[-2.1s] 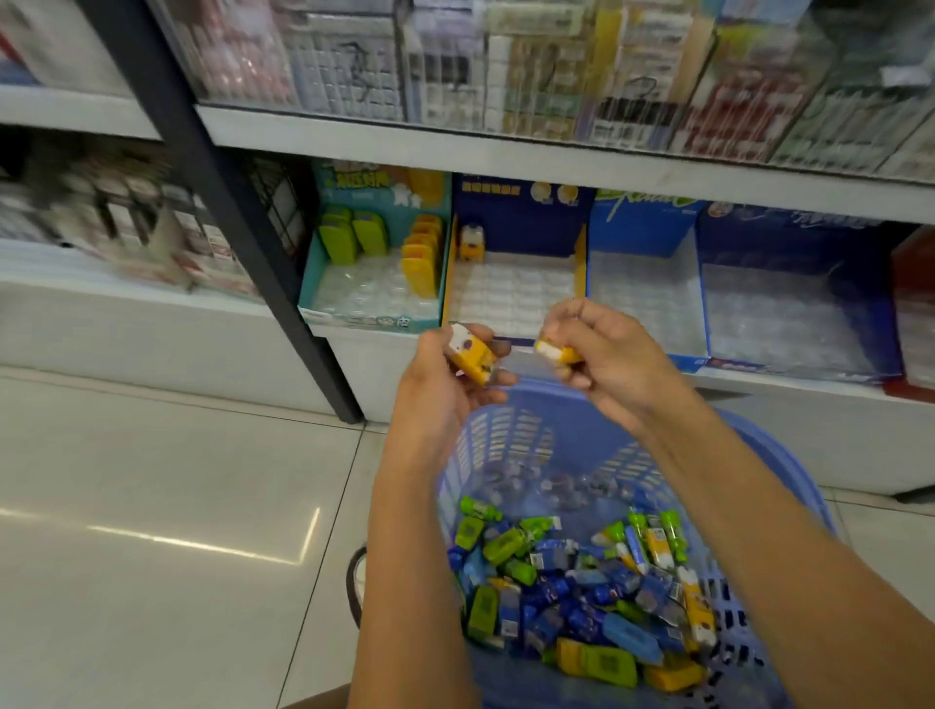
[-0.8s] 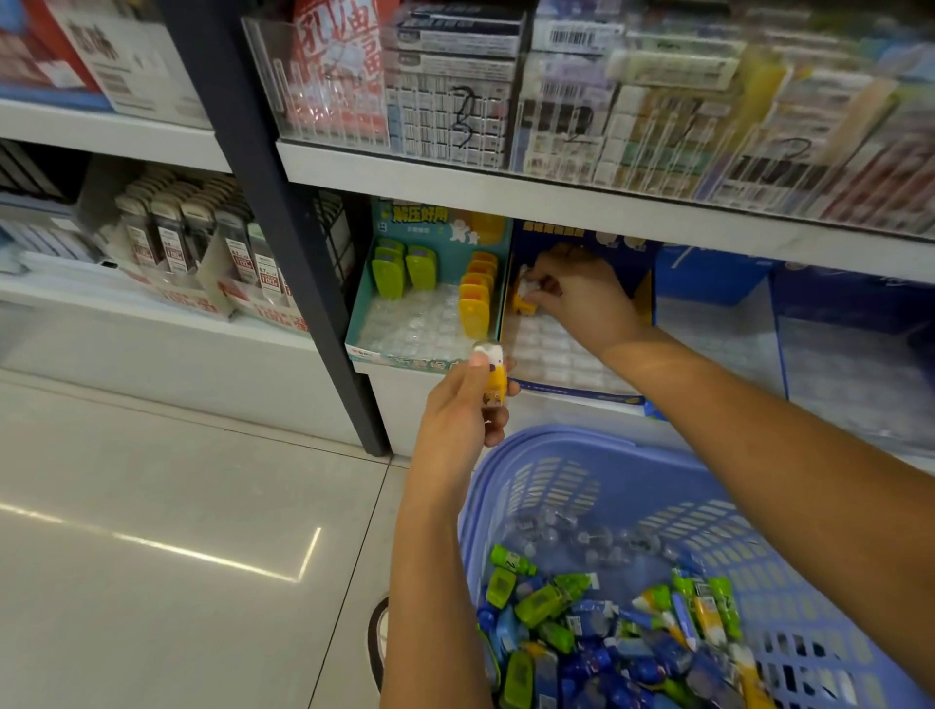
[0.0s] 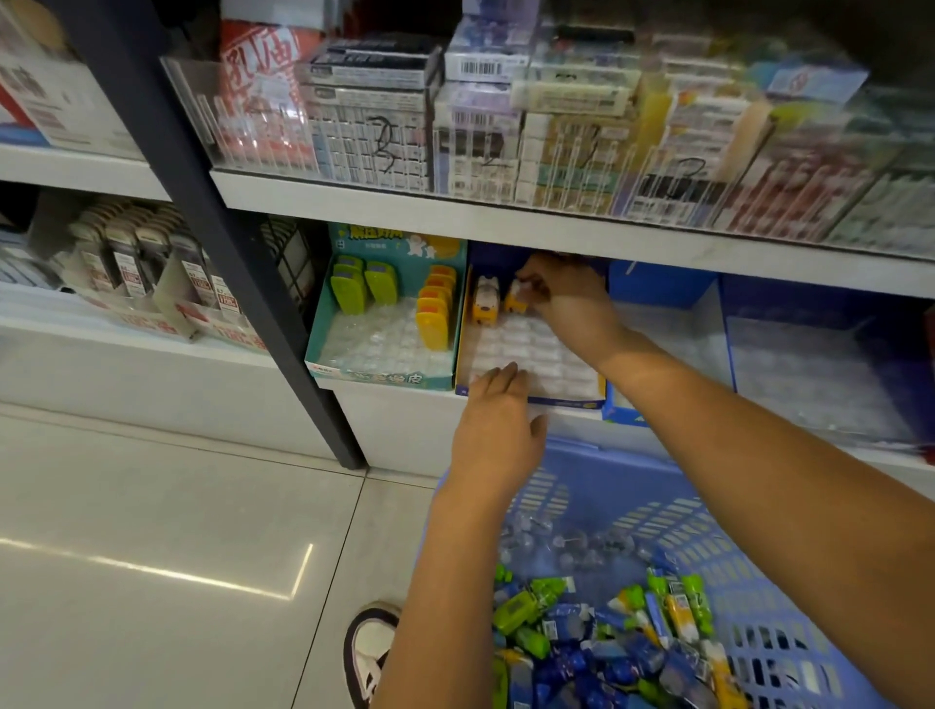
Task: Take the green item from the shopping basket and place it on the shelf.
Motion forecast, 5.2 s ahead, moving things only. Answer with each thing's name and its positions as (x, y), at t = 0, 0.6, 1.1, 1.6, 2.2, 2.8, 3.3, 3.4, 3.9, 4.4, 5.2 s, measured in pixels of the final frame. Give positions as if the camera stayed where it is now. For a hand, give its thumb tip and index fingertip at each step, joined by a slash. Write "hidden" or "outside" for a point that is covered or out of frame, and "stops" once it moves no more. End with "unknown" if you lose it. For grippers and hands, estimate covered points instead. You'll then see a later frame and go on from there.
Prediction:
blue and green gum-pack-shaped item: hidden hidden hidden (629, 591) (563, 437) (640, 283) (619, 292) (618, 292) (625, 287) stops
flat lime-green correction tape: hidden hidden hidden hidden (502, 445) (546, 438) (559, 409) (566, 404) (527, 365) (383, 282) (372, 297)
left hand: (541, 407)/(521, 360) (536, 452)/(536, 464) (529, 617)/(526, 583) (536, 579)/(530, 589) (551, 441)/(551, 454) (531, 384)/(574, 422) (558, 412)/(570, 387) (567, 413)/(578, 389) (520, 373)/(516, 367) (418, 379)/(389, 348) (403, 366)/(396, 342)
right hand: (525, 288)/(523, 278) (553, 356)/(552, 343) (609, 625)/(622, 614) (622, 583)/(614, 566) (555, 461)/(538, 422) (657, 278)/(660, 276) (625, 275)/(621, 271) (628, 278)/(625, 276) (539, 410)/(528, 376) (385, 263)/(381, 242) (372, 287)/(365, 258)

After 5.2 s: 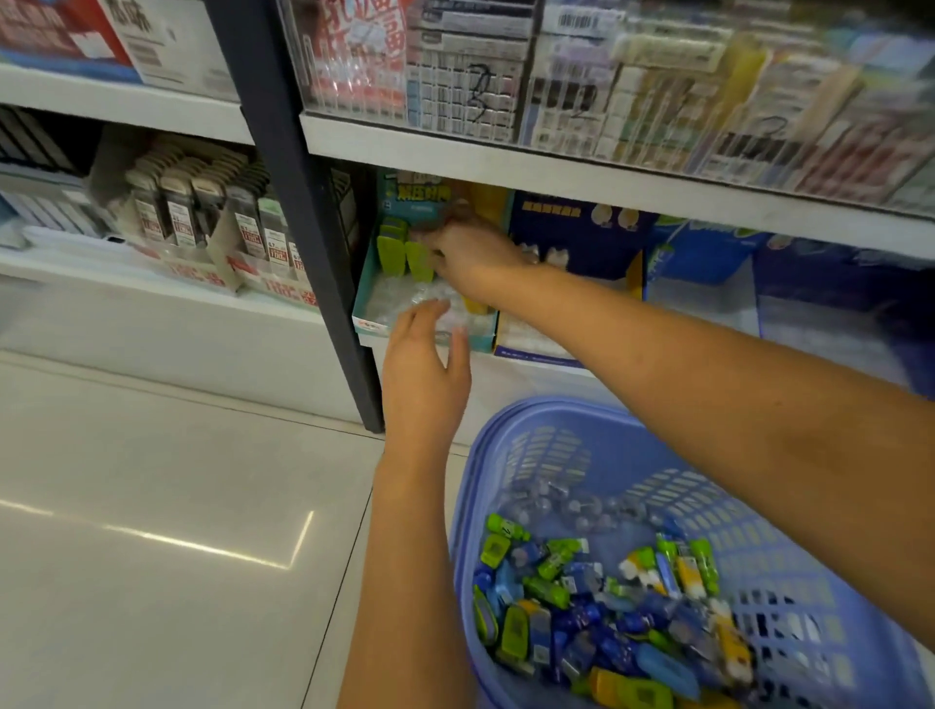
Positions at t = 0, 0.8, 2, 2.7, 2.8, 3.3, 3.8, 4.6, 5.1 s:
small green bottle-shaped item: hidden hidden (831, 417) (765, 278) (761, 284) (771, 287) stops
small green bottle-shaped item: hidden hidden (743, 424) (807, 387) (808, 388) (798, 363) (883, 343) (784, 289) (788, 292)
left hand: (457, 323)/(448, 301) (550, 599)/(542, 575) (807, 426)/(806, 431) (832, 386)/(814, 399) (833, 388)/(815, 403) (797, 335)/(820, 338) (856, 340)/(865, 350) (842, 435)/(831, 373) (592, 653)/(580, 640)
right hand: (421, 248)/(413, 220) (571, 555)/(554, 548) (871, 414)/(847, 388) (791, 263)/(787, 263) (783, 272)/(771, 271) (847, 336)/(835, 336) (917, 345)/(920, 330) (781, 289)/(787, 283) (687, 606)/(680, 583)

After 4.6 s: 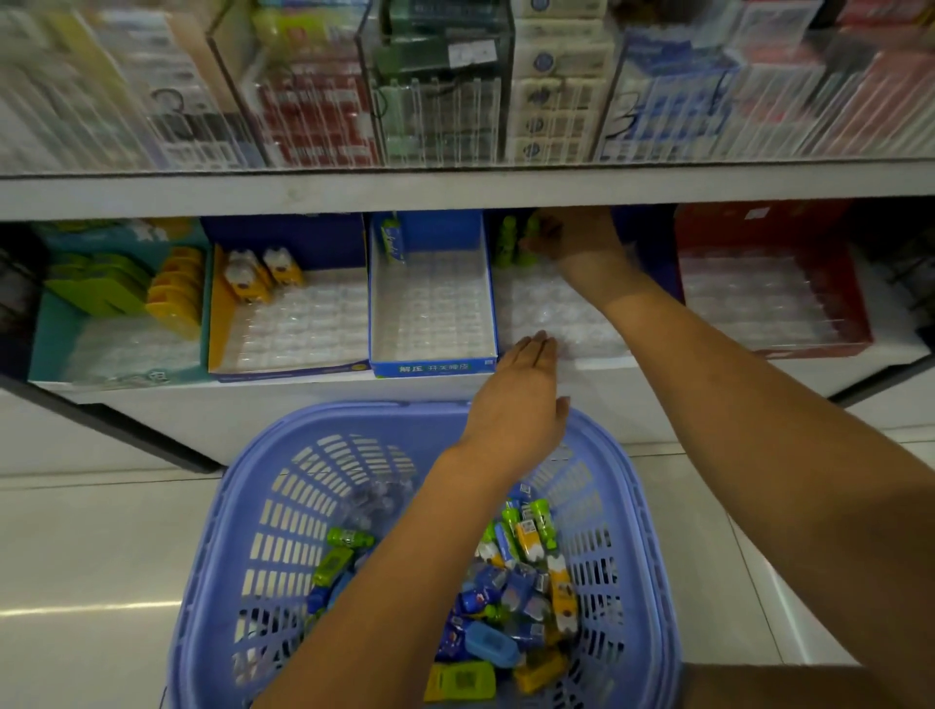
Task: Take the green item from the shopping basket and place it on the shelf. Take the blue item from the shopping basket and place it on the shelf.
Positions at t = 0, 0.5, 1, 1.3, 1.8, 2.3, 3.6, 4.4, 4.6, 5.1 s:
blue correction tape with clear cap: hidden hidden hidden (479, 550) (482, 539) (545, 284) (705, 253) (326, 257) (319, 261) (318, 262)
blue correction tape with clear cap: hidden hidden hidden (416, 557) (378, 531) (413, 395) (556, 351) (257, 354) (259, 349) (270, 335)
left hand: (568, 383)/(556, 321) (412, 649)/(411, 635) (464, 579)/(457, 590) (414, 538)/(412, 555) (384, 502)/(390, 520) (400, 344)/(434, 374) (563, 318)/(581, 341) (240, 318)/(275, 319) (240, 322)/(276, 317) (256, 302)/(276, 304)
right hand: (521, 240)/(535, 230) (491, 578)/(496, 553) (487, 592)/(488, 567) (472, 577)/(471, 549) (451, 566)/(473, 561) (549, 288)/(564, 274) (709, 215)/(717, 198) (324, 246)/(319, 237) (315, 241)/(305, 256) (259, 318)/(253, 305)

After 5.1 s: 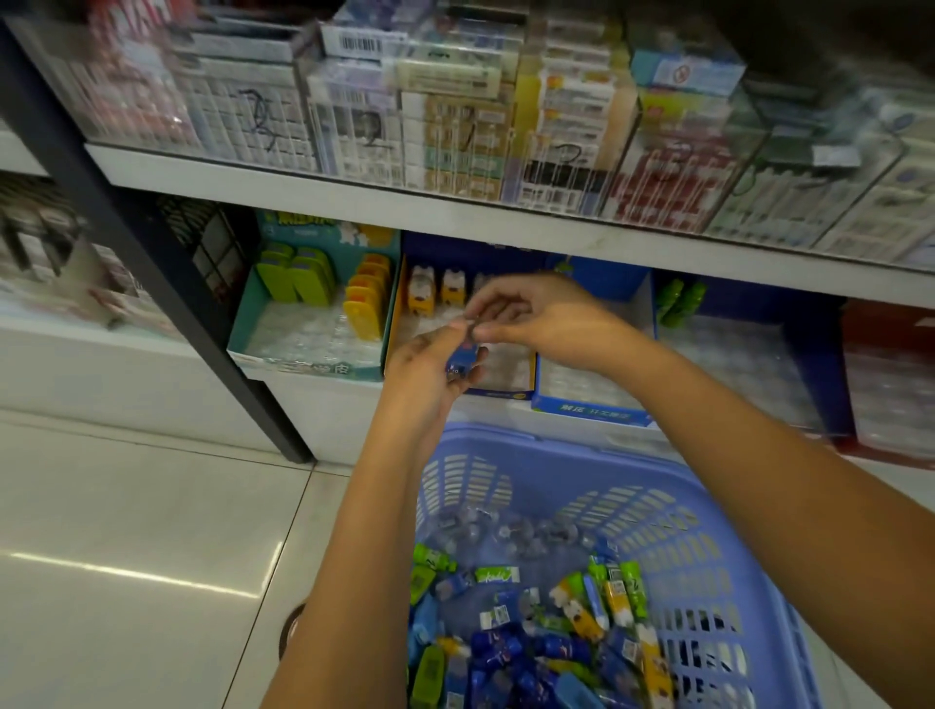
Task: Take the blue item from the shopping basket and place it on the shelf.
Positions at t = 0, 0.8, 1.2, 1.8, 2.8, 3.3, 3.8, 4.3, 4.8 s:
blue correction tape with clear cap: (465, 352) (514, 293) stops
blue correction tape with clear cap: hidden hidden hidden hidden (512, 351) (496, 293) (482, 302) stops
blue correction tape with clear cap: hidden hidden hidden hidden (425, 428) (402, 391) (423, 389) (510, 305) (511, 304)
left hand: (462, 320)/(479, 325) (503, 384)/(494, 353) (493, 586)/(498, 583) (454, 601)/(452, 597) (414, 397)/(438, 424) (424, 394)/(418, 392) (439, 395)/(446, 400) (492, 375)/(471, 341) (497, 415)/(477, 363)
right hand: (469, 336)/(463, 322) (522, 278)/(523, 273) (542, 589)/(540, 581) (517, 595)/(514, 577) (510, 337)/(494, 325) (498, 289)/(496, 264) (487, 297)/(483, 276) (512, 301)/(511, 284) (514, 297)/(516, 278)

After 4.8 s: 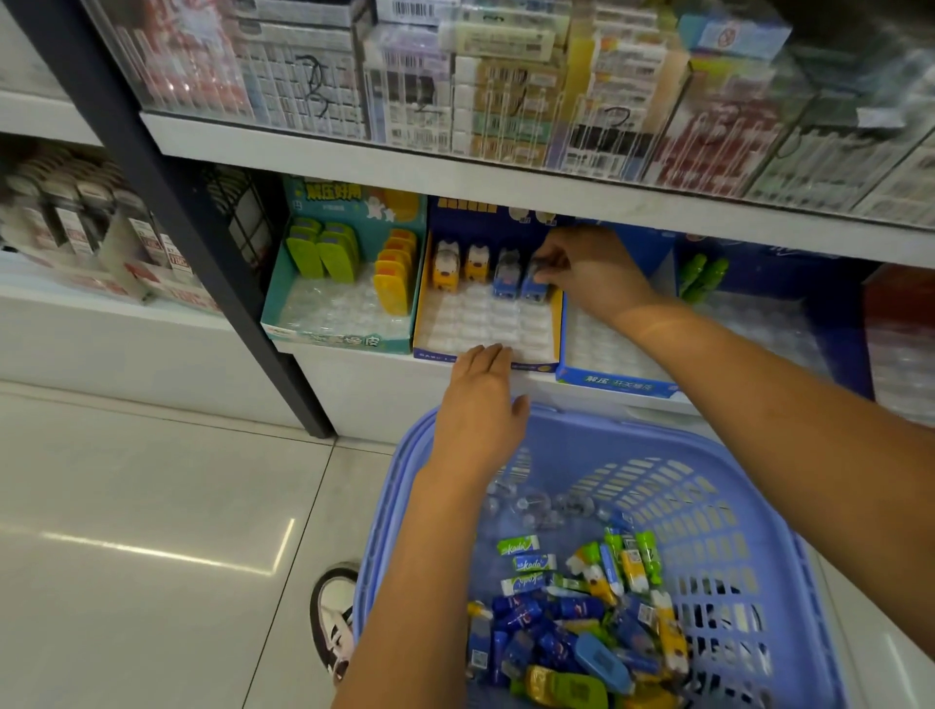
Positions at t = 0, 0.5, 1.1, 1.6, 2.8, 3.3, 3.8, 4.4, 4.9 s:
small dark blue bottle-shaped item: hidden hidden hidden (580, 589) (758, 282) (772, 286) (786, 291) stops
small dark blue bottle-shaped item: hidden hidden hidden hidden (570, 414) (661, 416) (708, 395) (805, 324) hidden
left hand: (523, 386)/(503, 337) (521, 385)/(503, 337) (507, 585)/(508, 578) (531, 616)/(514, 611) (576, 396)/(612, 407) (686, 424)/(692, 412) (744, 425)/(739, 400) (827, 413)/(770, 349) (781, 434)/(758, 367)
right hand: (539, 272)/(540, 253) (542, 276)/(542, 260) (574, 578)/(556, 561) (577, 595)/(574, 573) (772, 264)/(775, 259) unknown

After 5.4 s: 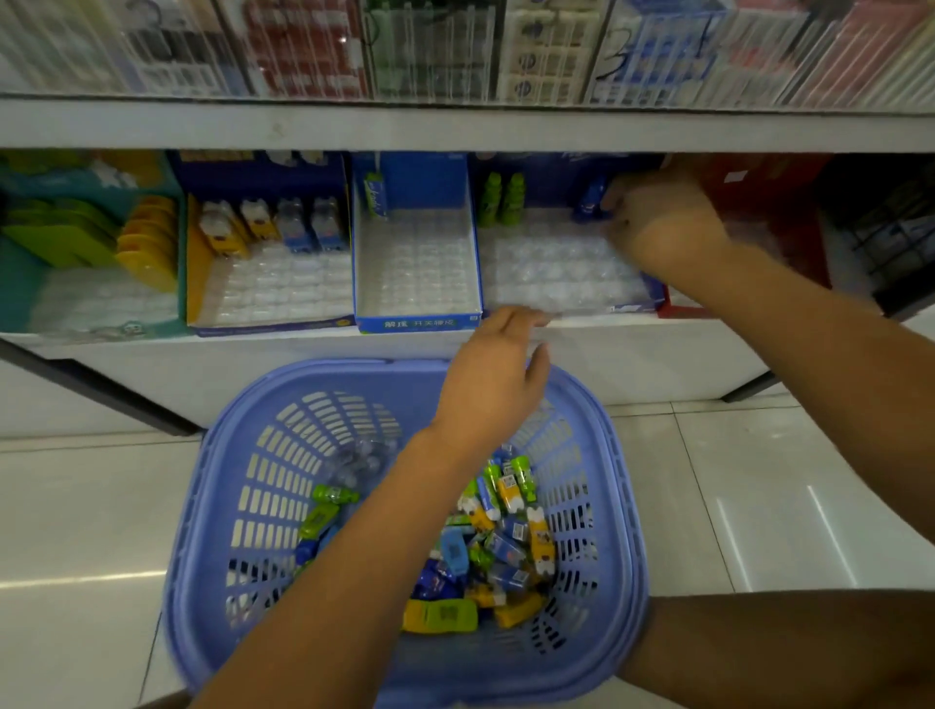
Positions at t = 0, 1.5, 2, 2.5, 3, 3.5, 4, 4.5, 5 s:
blue correction tape with clear cap: hidden (450, 406) (404, 265) (328, 239) (329, 250) stops
blue correction tape with clear cap: hidden (432, 417) (381, 356) (261, 326) (254, 308) (291, 244) stops
flat light blue correction tape: (454, 551) (454, 551) (454, 551) (454, 551) (454, 551) (454, 551) (454, 551) (454, 551) (438, 485)
left hand: (543, 343)/(543, 316) (434, 428)/(445, 405) (372, 356)/(368, 335) (248, 332)/(257, 317) (241, 324)/(245, 306) (300, 343)/(286, 306) (291, 347)/(305, 349) (347, 529)/(349, 527) (339, 535)/(334, 522)
right hand: (609, 217)/(617, 208) (440, 403)/(425, 394) (407, 251)/(404, 243) (326, 229)/(322, 208) (254, 223)/(259, 227) (276, 234)/(278, 221) (284, 262)/(287, 234) (450, 579)/(443, 531) (441, 498)/(420, 465)

